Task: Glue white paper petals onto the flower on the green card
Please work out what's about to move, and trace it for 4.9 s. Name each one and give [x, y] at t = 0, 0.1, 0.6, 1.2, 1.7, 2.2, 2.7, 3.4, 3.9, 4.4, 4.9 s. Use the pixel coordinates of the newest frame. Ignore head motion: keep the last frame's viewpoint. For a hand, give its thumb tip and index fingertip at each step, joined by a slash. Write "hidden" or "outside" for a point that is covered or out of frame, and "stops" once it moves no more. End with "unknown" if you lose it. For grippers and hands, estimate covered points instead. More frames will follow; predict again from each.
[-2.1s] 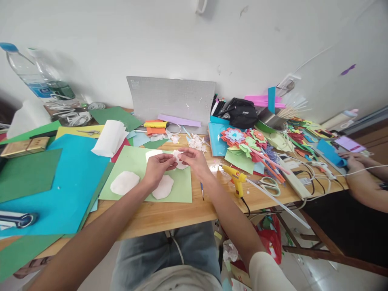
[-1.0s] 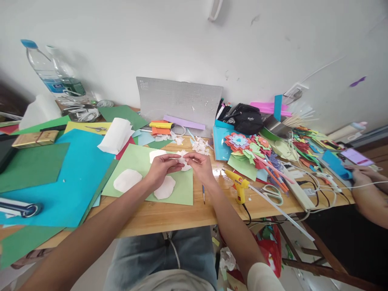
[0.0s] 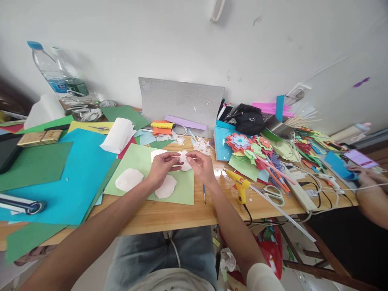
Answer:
right hand: [188, 159]/[184, 158] [187, 158]/[185, 159] [184, 161]/[184, 161] [185, 161]/[185, 162] [184, 162]/[182, 162] [184, 161]/[183, 158] [186, 161]/[185, 160] [186, 159]/[184, 161] [184, 159]/[183, 162] [211, 146]/[210, 148] [210, 147]/[207, 147]

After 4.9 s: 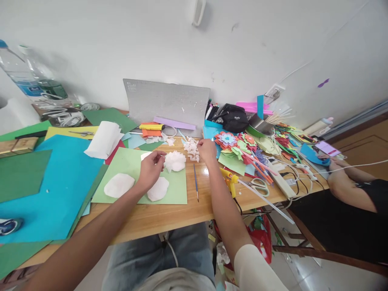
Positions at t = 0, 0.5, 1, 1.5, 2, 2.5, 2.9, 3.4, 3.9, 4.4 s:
white paper petal: hidden hidden hidden hidden [172, 136] [173, 131] [179, 137] [177, 153] [175, 156] [175, 159]
left hand: [165, 157]/[166, 156] [160, 155]/[162, 153] [159, 156]/[162, 154] [159, 156]/[162, 155] [162, 148]/[162, 150] [167, 138]/[166, 139] [163, 138]/[162, 135] [178, 153]/[174, 155] [177, 157]/[174, 157] [175, 158]/[175, 157]
right hand: [200, 146]/[197, 147] [200, 143]/[198, 145] [175, 140]/[173, 142] [179, 138]/[177, 140] [177, 136]/[174, 137] [175, 132]/[173, 133] [181, 138]/[181, 139] [181, 150]/[178, 152] [177, 158]/[177, 155] [180, 158]/[177, 158]

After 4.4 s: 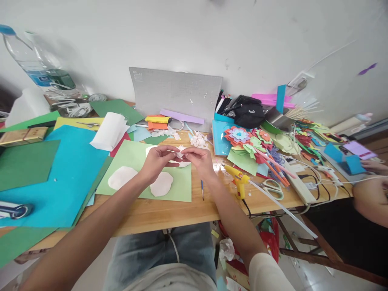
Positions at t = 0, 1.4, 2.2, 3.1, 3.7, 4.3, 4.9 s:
right hand: [185, 154]/[182, 153] [179, 157]/[179, 159] [182, 157]/[178, 157] [181, 156]/[180, 156] [182, 154]/[180, 157] [181, 156]/[179, 160] [241, 206]/[241, 207]

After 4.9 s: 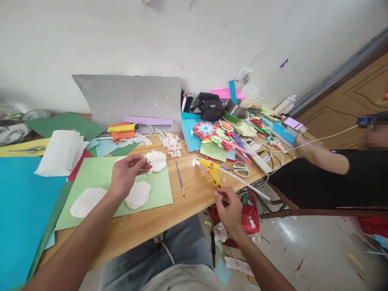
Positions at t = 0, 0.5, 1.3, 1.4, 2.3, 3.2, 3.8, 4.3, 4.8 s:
yellow hot glue gun: [212, 167] [210, 168] [168, 169] [168, 169] [167, 168] [190, 159] [207, 165] stops
white paper petal: [149, 162] [148, 170] [149, 171] [149, 172] [150, 171] [150, 169] [150, 159] [148, 160] [149, 162]
left hand: [148, 158]/[145, 160] [151, 169]/[148, 171] [149, 175]/[147, 175] [148, 175]/[147, 176] [149, 175]/[147, 176] [150, 169]/[148, 171] [151, 158]/[150, 161] [146, 161]/[147, 162] [145, 163]/[147, 165]
right hand: [216, 193]/[217, 194] [208, 172]/[208, 169] [169, 175]/[170, 174] [169, 175]/[169, 173] [168, 172]/[170, 175] [188, 165]/[188, 171] [203, 169]/[206, 169] [218, 186]/[219, 181] [182, 182]/[180, 181]

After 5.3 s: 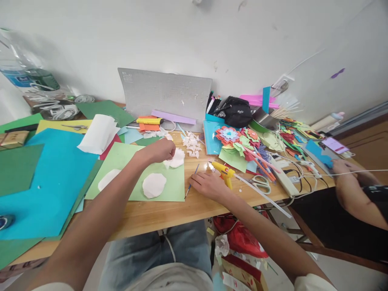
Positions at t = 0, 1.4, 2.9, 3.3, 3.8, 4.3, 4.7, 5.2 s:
thin blue craft tool: [192, 180] [185, 162] [184, 162] [184, 162] [186, 162] [202, 182] [192, 169] [185, 164]
left hand: [167, 157]/[169, 159] [170, 159]/[169, 159] [169, 159]/[168, 159] [169, 158]/[169, 159] [166, 153]/[168, 156] [161, 134]/[156, 142] [170, 159]/[166, 160] [168, 159]/[166, 159]
right hand: [194, 183]/[191, 182] [185, 164]/[181, 164] [185, 163]/[181, 164] [184, 164]/[180, 164] [186, 164]/[182, 164] [203, 186]/[198, 180] [193, 172]/[187, 169] [186, 167]/[181, 164]

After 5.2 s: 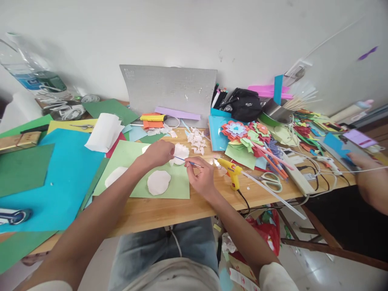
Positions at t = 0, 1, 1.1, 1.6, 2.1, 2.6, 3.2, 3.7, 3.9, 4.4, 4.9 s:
thin blue craft tool: [189, 162] [199, 179] [198, 178] [197, 182] stops
white paper petal: hidden hidden hidden hidden hidden hidden hidden hidden [185, 135] [183, 148] [177, 147]
left hand: [172, 156]/[170, 156] [178, 145]/[178, 148] [175, 151]/[176, 152] [170, 154]/[172, 155] [170, 154]/[172, 156] [168, 147]/[170, 147] [189, 143]/[187, 141] [184, 140]/[184, 140] [184, 138]/[184, 140] [181, 151]/[180, 153] [179, 149]/[176, 154]
right hand: [190, 164]/[185, 162] [204, 188]/[195, 181] [204, 187]/[194, 181] [185, 172]/[175, 167] [187, 171]/[176, 166] [194, 173]/[185, 169] [204, 181]/[199, 178] [205, 179]/[200, 178] [206, 166]/[202, 164] [185, 149]/[184, 151] [179, 147]/[179, 149]

